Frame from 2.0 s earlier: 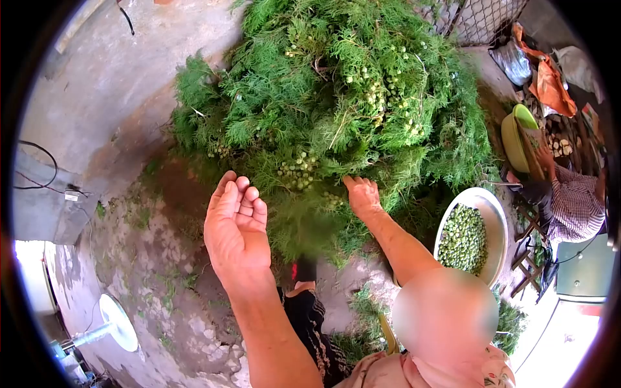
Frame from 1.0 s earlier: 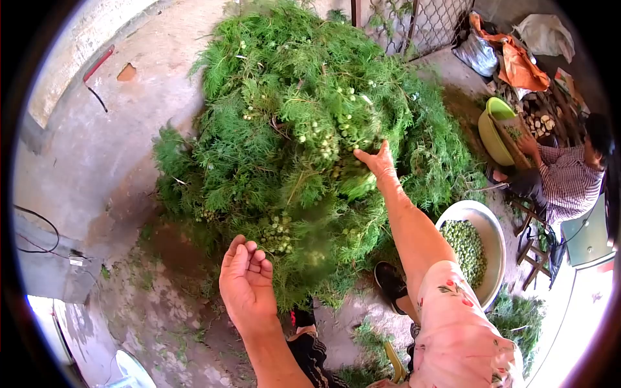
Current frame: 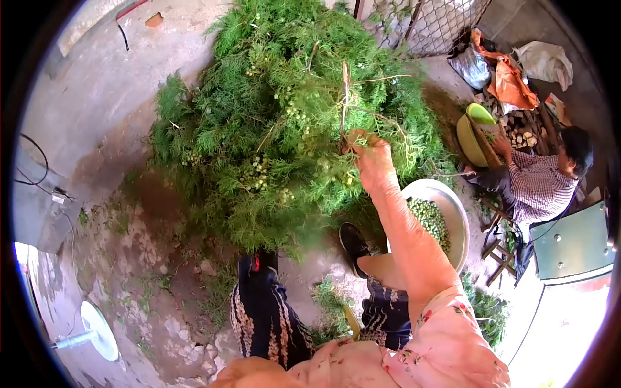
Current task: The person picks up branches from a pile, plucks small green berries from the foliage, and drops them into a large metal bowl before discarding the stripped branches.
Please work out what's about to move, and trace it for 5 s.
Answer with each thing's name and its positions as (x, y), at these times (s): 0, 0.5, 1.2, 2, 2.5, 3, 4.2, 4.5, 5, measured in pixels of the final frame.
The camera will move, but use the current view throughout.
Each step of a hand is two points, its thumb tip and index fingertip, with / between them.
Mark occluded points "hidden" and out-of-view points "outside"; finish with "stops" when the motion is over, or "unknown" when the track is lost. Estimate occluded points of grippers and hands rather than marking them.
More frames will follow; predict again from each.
green cypress branch with berries: (346, 161) (365, 228) (385, 270) (383, 317) (361, 308) (339, 315) (347, 319) stops

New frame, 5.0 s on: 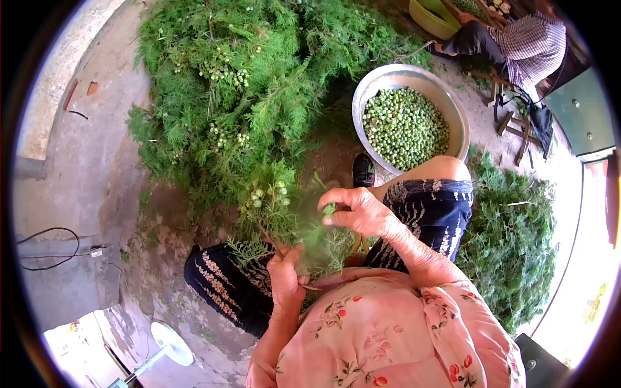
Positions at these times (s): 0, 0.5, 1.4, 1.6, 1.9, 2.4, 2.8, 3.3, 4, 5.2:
left hand: (295, 246)/(295, 250) (283, 250)/(283, 256) (292, 245)/(295, 251) (289, 246)/(293, 252) (290, 248)/(291, 253) (296, 247)/(297, 255) (298, 249)/(294, 258) (295, 250)/(294, 258) (287, 251)/(292, 255) (292, 246)/(293, 245)
right hand: (324, 218)/(318, 205) (353, 173)/(350, 178) (342, 179)/(340, 183) (370, 159)/(366, 161) (346, 189)/(339, 186) (322, 211)/(319, 197) (337, 190)/(333, 188) (342, 193)/(336, 186) (362, 159)/(359, 161) (335, 197)/(338, 195)

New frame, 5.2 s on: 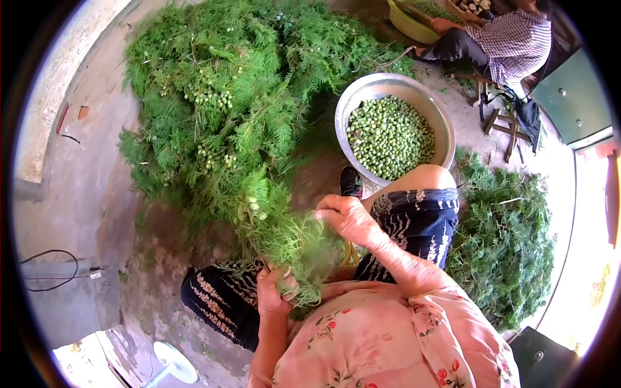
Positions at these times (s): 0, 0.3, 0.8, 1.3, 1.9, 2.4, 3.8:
green cypress branch with berries: (281, 238) (275, 233) (270, 230) (267, 212) (275, 189) (258, 225) (304, 210)
left hand: (280, 265)/(280, 263) (285, 267)/(283, 269) (289, 264)/(287, 270) (301, 258)/(299, 264) (277, 262)/(267, 248) (270, 238)/(268, 228) (322, 238)/(327, 228)
right hand: (317, 215)/(320, 213) (377, 155)/(373, 159) (431, 120)/(423, 121) (297, 254)/(302, 250) (298, 240)/(305, 245) (288, 269)/(299, 271) (324, 231)/(321, 219)

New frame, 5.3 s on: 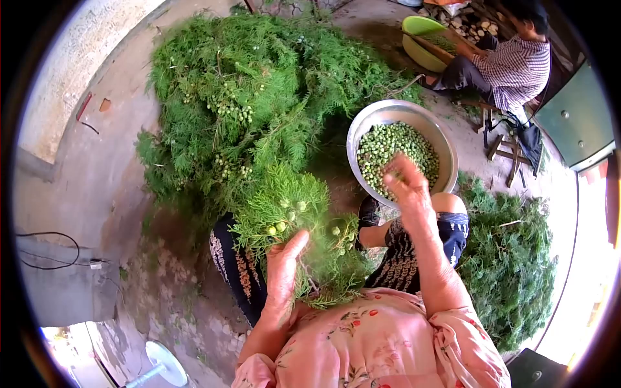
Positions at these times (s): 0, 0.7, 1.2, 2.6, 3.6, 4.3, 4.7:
green cypress branch with berries: (296, 228) (310, 228) (309, 226) (308, 224) (306, 222) (318, 223) (323, 228)
left hand: (304, 233)/(307, 228) (322, 243)/(323, 232) (324, 246)/(323, 236) (325, 246)/(324, 242) (325, 236)/(325, 230) (310, 231)/(317, 230) (318, 232)/(324, 226)
right hand: (390, 175)/(396, 154) (354, 186)/(353, 184) (352, 180)/(353, 177) (310, 235)/(305, 219) (327, 209)/(326, 206) (381, 187)/(376, 183) (351, 233)/(342, 221)

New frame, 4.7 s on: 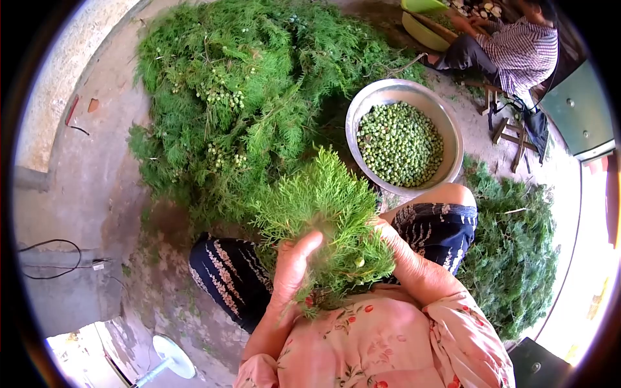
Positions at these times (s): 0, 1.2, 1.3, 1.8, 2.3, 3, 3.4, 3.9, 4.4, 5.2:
green cypress branch with berries: (322, 228) (298, 232) (299, 226) (294, 227) (295, 226) (299, 232) (296, 234) (294, 235) (291, 233) (279, 210)
left hand: (317, 233)/(323, 226) (317, 247)/(304, 229) (318, 250)/(307, 231) (304, 241)/(294, 232) (314, 238)/(310, 236) (310, 243)/(308, 245) (306, 240)/(307, 242) (303, 242)/(302, 245) (304, 241)/(302, 243) (237, 215)/(255, 213)
right hand: (353, 229)/(343, 215) (333, 214)/(334, 207) (351, 194)/(350, 193) (350, 213)/(348, 206) (335, 200)/(338, 196) (341, 202)/(341, 201) (327, 229)/(320, 218) (334, 216)/(335, 207) (324, 234)/(321, 223) (373, 215)/(370, 206)

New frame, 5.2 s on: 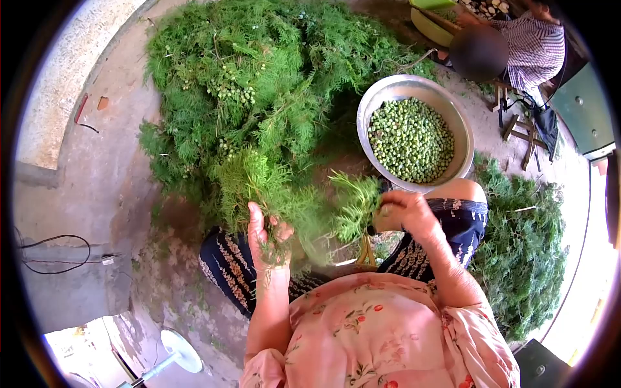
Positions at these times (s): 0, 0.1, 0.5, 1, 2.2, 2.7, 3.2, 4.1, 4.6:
green cypress branch with berries: (291, 204) (292, 204) (279, 207) (282, 200) (358, 159) (475, 132) hidden hidden hidden
left hand: (249, 208)/(266, 206) (250, 204)/(268, 204) (256, 205)/(269, 206) (308, 207)/(306, 200) (312, 235)/(311, 230) (315, 228)/(317, 224) (322, 235)/(325, 228) (287, 140)/(289, 136) (276, 141)/(272, 140)
right hand: (384, 209)/(381, 201) (369, 226)/(365, 216) (346, 229)/(352, 202) (341, 235)/(336, 217) (373, 189)/(360, 191) (483, 170)/(472, 166) (530, 231)/(530, 229) (289, 109)/(288, 107) (274, 126)/(271, 123)

